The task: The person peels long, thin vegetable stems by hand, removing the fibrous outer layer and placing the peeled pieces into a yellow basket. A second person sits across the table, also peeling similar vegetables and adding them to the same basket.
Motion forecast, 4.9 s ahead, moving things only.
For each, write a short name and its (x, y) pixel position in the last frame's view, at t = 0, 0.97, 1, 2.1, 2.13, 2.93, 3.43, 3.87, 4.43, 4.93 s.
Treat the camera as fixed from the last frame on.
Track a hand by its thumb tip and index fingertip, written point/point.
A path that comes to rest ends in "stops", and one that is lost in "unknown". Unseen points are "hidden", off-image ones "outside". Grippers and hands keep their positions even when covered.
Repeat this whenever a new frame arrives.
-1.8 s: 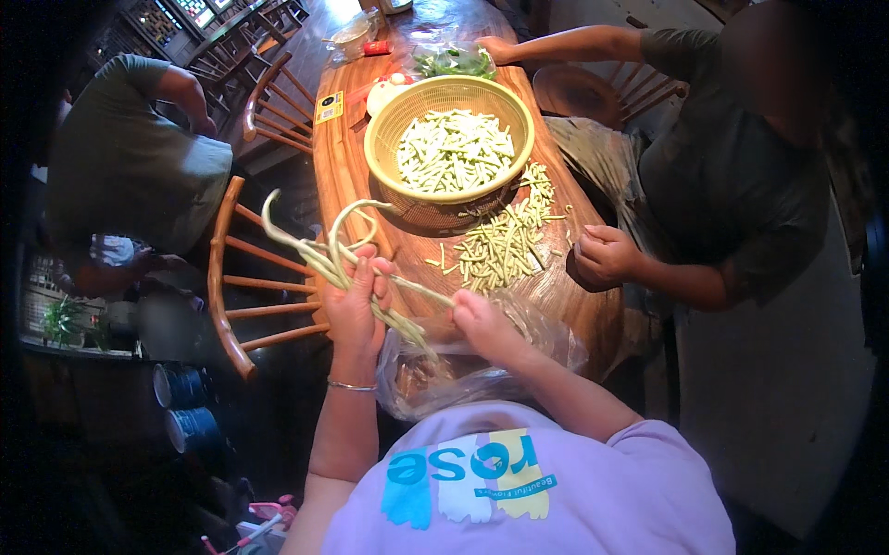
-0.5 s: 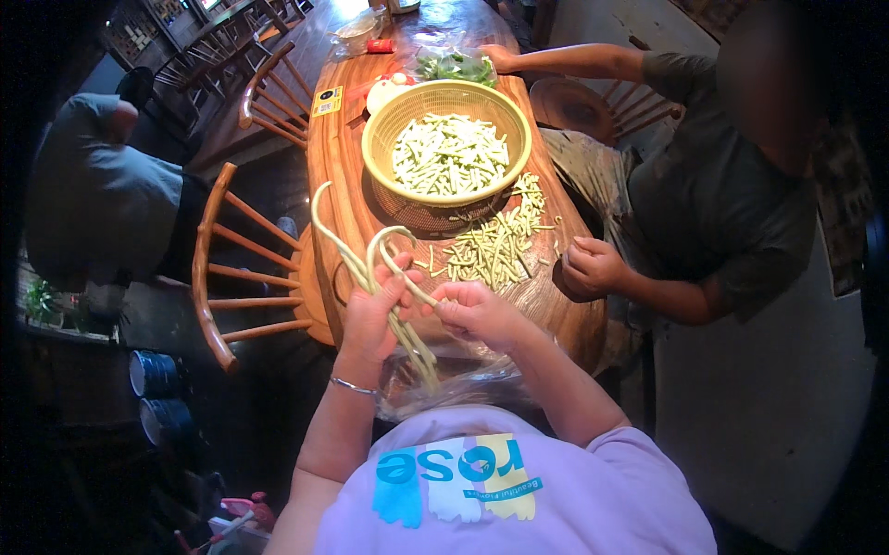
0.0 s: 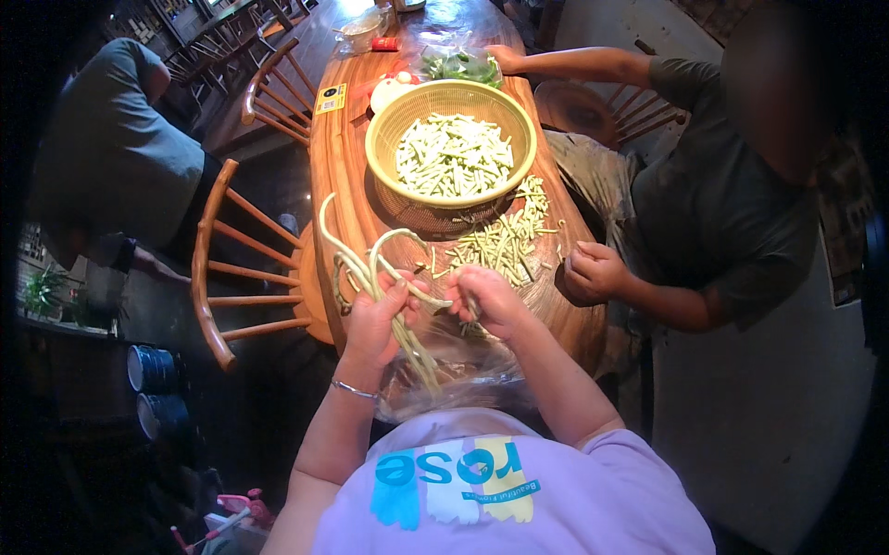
bunch of long green beans: (381, 291) (379, 282) (375, 284) (408, 276) (407, 274) (353, 256) (346, 288) (344, 279) (338, 282) (363, 292)
left hand: (405, 283)/(410, 276) (404, 269)/(401, 262) (405, 270)/(403, 263) (438, 258)/(432, 250) (434, 257)/(429, 250) (365, 247)/(371, 240) (360, 266)/(366, 259) (337, 257)/(343, 248) (332, 256)/(341, 245) (368, 265)/(377, 258)
right hand: (457, 276)/(451, 281) (477, 178)/(475, 175) (479, 173)/(481, 165) (498, 171)/(503, 154) (490, 187)/(492, 176) (456, 306)/(447, 308) (476, 266)/(475, 252) (459, 288)/(453, 296) (425, 300)/(425, 314) (418, 303)/(411, 312)

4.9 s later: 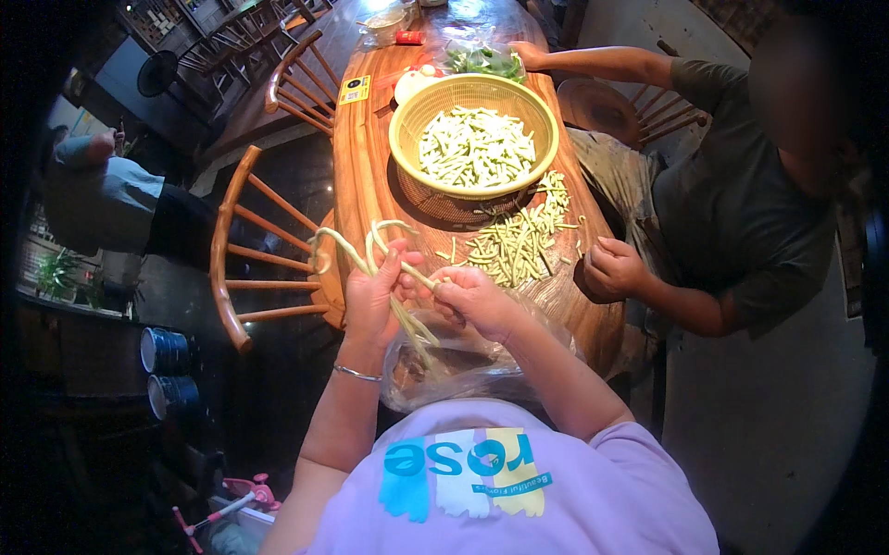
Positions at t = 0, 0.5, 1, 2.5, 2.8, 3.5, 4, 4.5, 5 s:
bunch of long green beans: (383, 275) (382, 277) (394, 281) (405, 254) (431, 256) (372, 256) (389, 261) (393, 264) (383, 256)
left hand: (390, 248)/(399, 242) (393, 252)/(397, 249) (410, 256)/(412, 257) (440, 247)/(438, 245) (454, 240)/(450, 231) (343, 217)/(360, 211) (380, 243)/(388, 244) (386, 240)/(395, 232) (395, 241)/(399, 239)
right hand: (438, 288)/(431, 297) (469, 269)/(464, 275) (435, 294)/(428, 302) (493, 170)/(488, 176) (520, 223)/(515, 221) (451, 330)/(440, 340) (509, 254)/(509, 263) (470, 288)/(460, 294) (484, 281)/(483, 293)

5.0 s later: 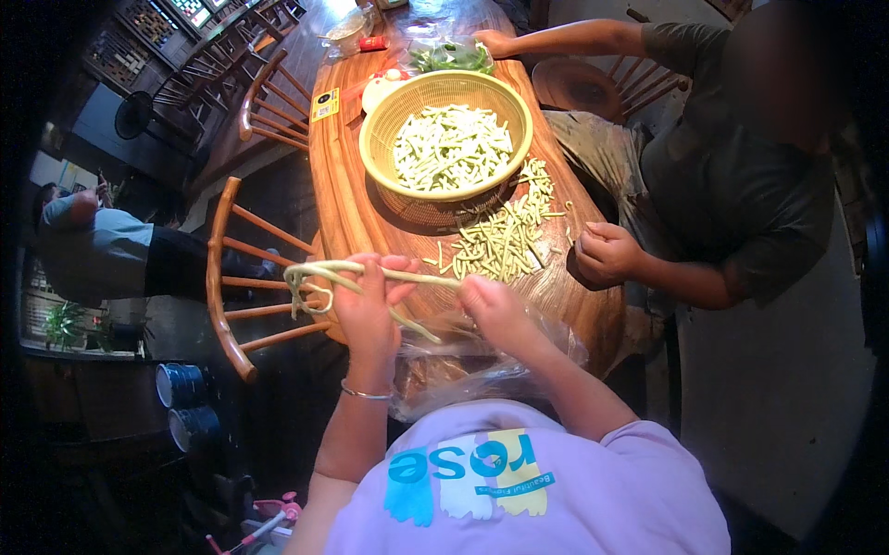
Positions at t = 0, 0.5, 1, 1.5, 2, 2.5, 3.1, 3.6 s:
bunch of long green beans: (361, 277) (369, 286) (363, 287) (346, 280) (350, 280) (368, 286) (376, 291) (384, 296)
handful of short bean pieces: hidden hidden hidden (487, 277) (469, 280) (446, 284) (440, 284) (440, 264)
left hand: (369, 262)/(374, 259) (376, 266)/(384, 263) (360, 263)/(367, 262) (338, 262)/(347, 260) (338, 260)/(347, 259) (373, 263)/(379, 259) (389, 267)/(393, 262) (398, 271)/(409, 270)
right hand: (467, 288)/(469, 300) (426, 302)/(430, 310) (450, 260)/(447, 280) (482, 248)/(479, 254) (442, 272)/(445, 287) (421, 289)/(425, 303) (421, 294)/(419, 296) (428, 268)/(429, 281)

